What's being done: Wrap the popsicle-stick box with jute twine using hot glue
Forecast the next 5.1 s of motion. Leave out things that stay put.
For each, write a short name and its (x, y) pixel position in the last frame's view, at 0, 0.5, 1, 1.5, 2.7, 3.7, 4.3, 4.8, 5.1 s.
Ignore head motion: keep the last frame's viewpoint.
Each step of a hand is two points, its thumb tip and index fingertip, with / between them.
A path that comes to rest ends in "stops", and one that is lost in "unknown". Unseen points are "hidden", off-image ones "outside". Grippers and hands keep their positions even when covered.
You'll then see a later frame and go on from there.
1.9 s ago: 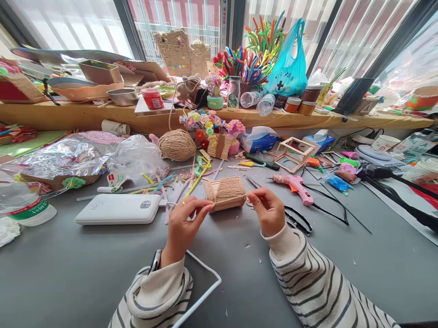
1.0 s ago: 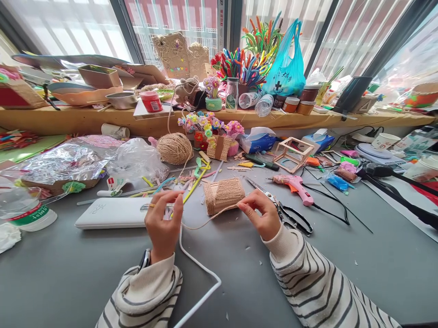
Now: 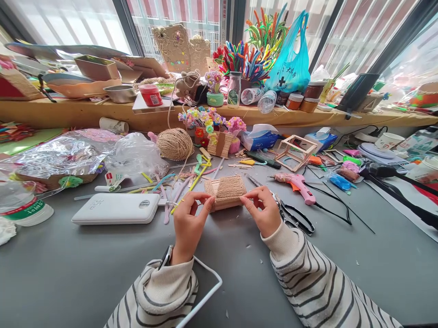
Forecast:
left hand: (213, 198)/(210, 198) (216, 197)/(206, 190) (216, 198)/(207, 189) (216, 197)/(208, 190) (223, 201)/(225, 194) (225, 204)/(224, 204) (223, 203)/(222, 204) (221, 200)/(217, 197) (218, 197)/(213, 195)
right hand: (243, 198)/(244, 200) (245, 196)/(245, 199) (244, 193)/(246, 196) (244, 191)/(246, 190) (243, 191)/(241, 196) stops

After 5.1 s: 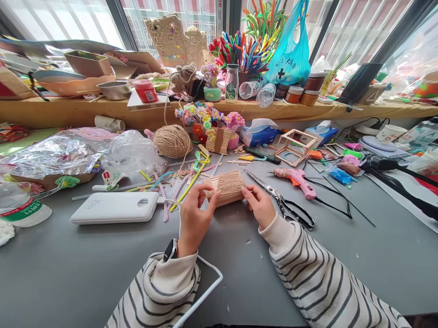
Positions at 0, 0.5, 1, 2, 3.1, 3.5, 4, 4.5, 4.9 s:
pink hot glue gun: (296, 178) (296, 178) (296, 178) (296, 178) (296, 178) (291, 175) (294, 176) (267, 174) (269, 175)
left hand: (216, 194)/(211, 192) (219, 193)/(211, 183) (217, 190)/(207, 180) (219, 190)/(209, 176) (221, 189)/(207, 184) (221, 189)/(208, 184) (221, 190)/(208, 184) (222, 191)/(209, 182) (223, 200)/(213, 179)
right hand: (242, 189)/(241, 193) (246, 186)/(242, 192) (241, 188)/(240, 193) (241, 189)/(240, 194) (243, 183)/(241, 186) (290, 169)/(294, 178) (290, 180)/(298, 179) (264, 185)/(275, 180) (263, 186)/(275, 180)

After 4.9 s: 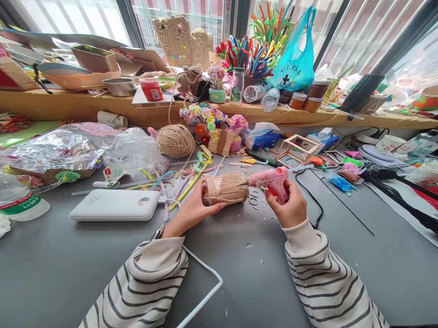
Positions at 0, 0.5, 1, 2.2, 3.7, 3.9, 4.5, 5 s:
pink hot glue gun: (272, 179) (272, 179) (272, 178) (271, 181) (264, 184) (264, 184) (266, 183) (268, 182)
left hand: (225, 202)/(215, 180) (223, 192)/(211, 184) (216, 187)/(213, 183) (227, 200)/(211, 190) (227, 199)/(211, 194) stops
right hand: (265, 190)/(278, 185) (262, 189)/(275, 186) (264, 188)/(275, 185) (259, 192)/(274, 190) (258, 192)/(268, 191) (259, 192)/(268, 191) stops

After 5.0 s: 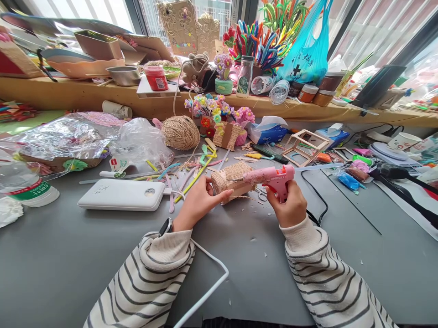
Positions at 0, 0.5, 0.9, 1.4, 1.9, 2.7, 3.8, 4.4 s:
pink hot glue gun: (274, 177) (276, 177) (277, 181) (276, 185) (279, 184) (281, 183) (286, 183) (289, 182)
right hand: (268, 186)/(277, 184) (270, 185)/(279, 184) (270, 188)/(278, 186) (272, 189)/(278, 184) (275, 189)/(281, 184) (278, 188)/(282, 184) (282, 187)/(290, 179) (285, 187)/(293, 178)

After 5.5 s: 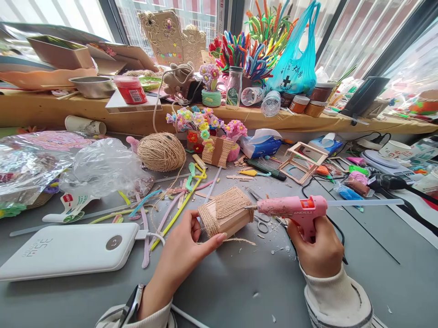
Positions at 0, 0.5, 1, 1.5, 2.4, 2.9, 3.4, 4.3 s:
pink hot glue gun: (297, 210) (299, 210) (301, 211) (304, 217) (303, 190) (282, 190) (279, 194) (288, 199)
loose strand of jute twine: (240, 240) (240, 240) (240, 240) (240, 240) (240, 240) (240, 240) (218, 259) (234, 252)
left hand: (222, 232)/(203, 225) (221, 233)/(202, 224) (219, 232)/(202, 224) (221, 233)/(202, 224) (221, 236)/(205, 214) (218, 247)/(204, 204) (203, 261)/(192, 265) (217, 253)/(217, 246)
right hand: (294, 216)/(301, 209) (298, 216)/(301, 213) (299, 216)/(303, 219) (300, 220)/(308, 215) (291, 198)/(303, 202) (278, 197)/(283, 199) (276, 194)/(285, 193) (253, 260)/(251, 262)

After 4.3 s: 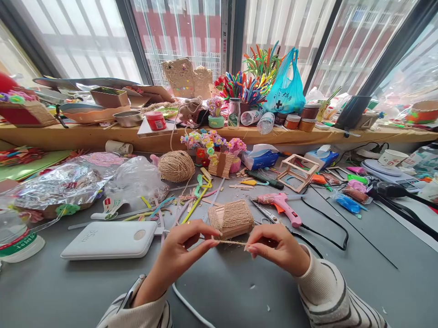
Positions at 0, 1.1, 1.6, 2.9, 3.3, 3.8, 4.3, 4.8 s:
loose strand of jute twine: (231, 242) (238, 229) (237, 228) (236, 226) stops
left hand: (218, 241)/(219, 239) (222, 233)/(216, 236) (221, 232)/(215, 238) (221, 232)/(214, 238) (221, 232)/(214, 237) (220, 229)/(213, 233) (219, 224)/(208, 212) (218, 229)/(216, 226)
right hand: (247, 249)/(247, 254) (252, 227)/(254, 230) (253, 227)/(254, 230) (251, 224)/(255, 226) (250, 222)/(255, 216) (249, 222)/(250, 223) stops

